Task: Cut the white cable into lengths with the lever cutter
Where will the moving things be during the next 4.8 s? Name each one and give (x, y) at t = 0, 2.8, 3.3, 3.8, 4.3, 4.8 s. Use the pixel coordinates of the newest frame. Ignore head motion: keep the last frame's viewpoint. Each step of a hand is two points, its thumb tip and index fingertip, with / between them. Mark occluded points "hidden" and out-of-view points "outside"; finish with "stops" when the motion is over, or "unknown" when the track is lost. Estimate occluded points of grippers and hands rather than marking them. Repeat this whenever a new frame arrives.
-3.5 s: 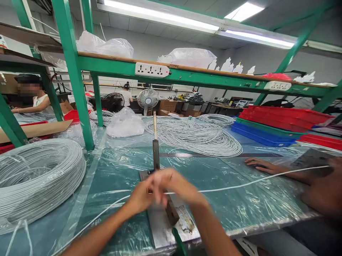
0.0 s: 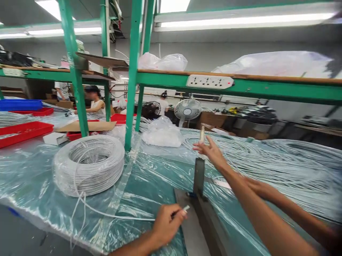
cutter lever with brass-coloured handle: (201, 144) (209, 150) (209, 150) (209, 150) (207, 147) (281, 235)
white cable strand: (168, 216) (176, 218) (175, 223) (198, 223) (198, 226) (201, 226)
right hand: (199, 139)/(201, 138) (182, 211)/(163, 207) (156, 209)/(144, 223) (214, 178)/(207, 182) (212, 133)/(201, 138) (282, 227)/(262, 210)

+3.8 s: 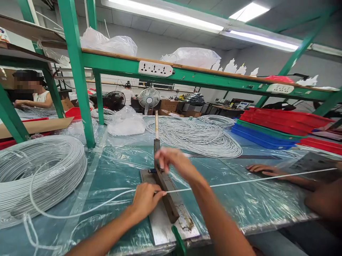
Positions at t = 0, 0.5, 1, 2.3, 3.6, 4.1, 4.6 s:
cutter lever with brass-coloured handle: (157, 131) (158, 129) (194, 179) hidden (156, 131) stops
white cable strand: (155, 192) (156, 194) (159, 193) (151, 190) (150, 187) (152, 197) (137, 185)
left hand: (165, 192)/(164, 197) (160, 193)/(163, 197) (167, 191)/(161, 195) (165, 185)/(155, 193) (166, 184)/(166, 169) (170, 195)/(171, 183) (140, 173)/(157, 167)
right hand: (159, 153)/(156, 158) (161, 116)/(155, 122) (195, 174)/(188, 166) unknown

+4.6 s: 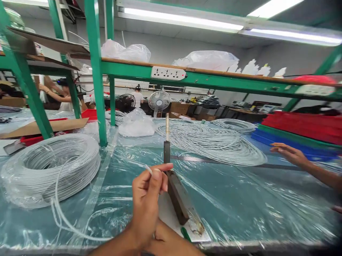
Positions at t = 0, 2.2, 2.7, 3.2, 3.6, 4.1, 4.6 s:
cutter lever with brass-coloured handle: (167, 133) (167, 133) (167, 133) (167, 133) (168, 132) (191, 140) (205, 207)
white cable strand: (152, 178) (135, 211) (150, 203) (161, 196) (163, 196) (168, 193) (168, 193)
right hand: (132, 251)/outside (137, 201)/(125, 209) unknown

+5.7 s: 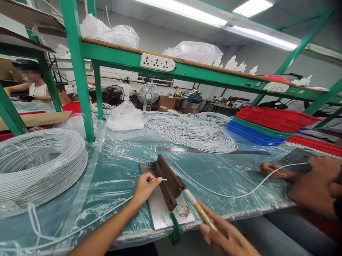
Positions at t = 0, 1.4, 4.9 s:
cutter lever with brass-coloured handle: (194, 202) (161, 124) (161, 124)
white cable strand: (152, 182) (131, 168) (148, 184)
left hand: (161, 178)/(153, 185) (129, 162)/(140, 178) (157, 184)/(158, 186)
right hand: (202, 215)/(194, 196) (129, 239)/(127, 239) (156, 159)/(150, 161)

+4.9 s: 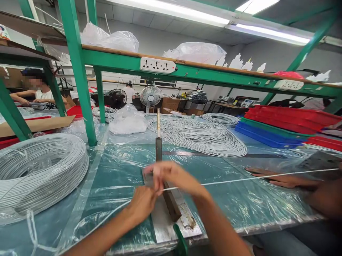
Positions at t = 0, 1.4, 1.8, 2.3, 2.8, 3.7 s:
cutter lever with brass-coloured handle: (159, 129) (199, 208) (200, 210) (202, 190) (163, 127) (160, 130)
white cable strand: (150, 192) (160, 192) (159, 192) (147, 188) (147, 203) (166, 190)
left hand: (159, 192)/(160, 194) (167, 189)/(158, 194) (167, 190)/(158, 195) (157, 183)/(153, 192) (154, 193)/(156, 209) (163, 184)/(167, 181)
right hand: (155, 166)/(150, 168) (207, 230)/(197, 214) (199, 236)/(197, 231) (229, 190)/(197, 191) (171, 112)/(158, 120) (160, 212)/(151, 234)

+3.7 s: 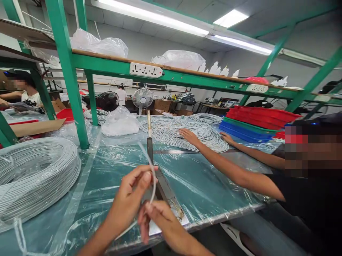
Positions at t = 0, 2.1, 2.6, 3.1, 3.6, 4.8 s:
cutter lever with brass-coloured handle: (150, 130) (150, 130) (150, 130) (150, 130) (156, 128) (184, 213)
white cable strand: (153, 182) (113, 201) (148, 191) (148, 191) (151, 189) (152, 189)
left hand: (149, 176)/(154, 174) (61, 214)/(64, 212) (156, 190)/(155, 195) (151, 191)/(154, 192) (153, 189)/(157, 193) (158, 186)/(154, 193)
right hand: (148, 202)/(142, 224) (115, 190)/(100, 208) (97, 230)/(100, 244) (156, 120)/(151, 123) (161, 114)/(151, 121) (182, 232)/(187, 237)

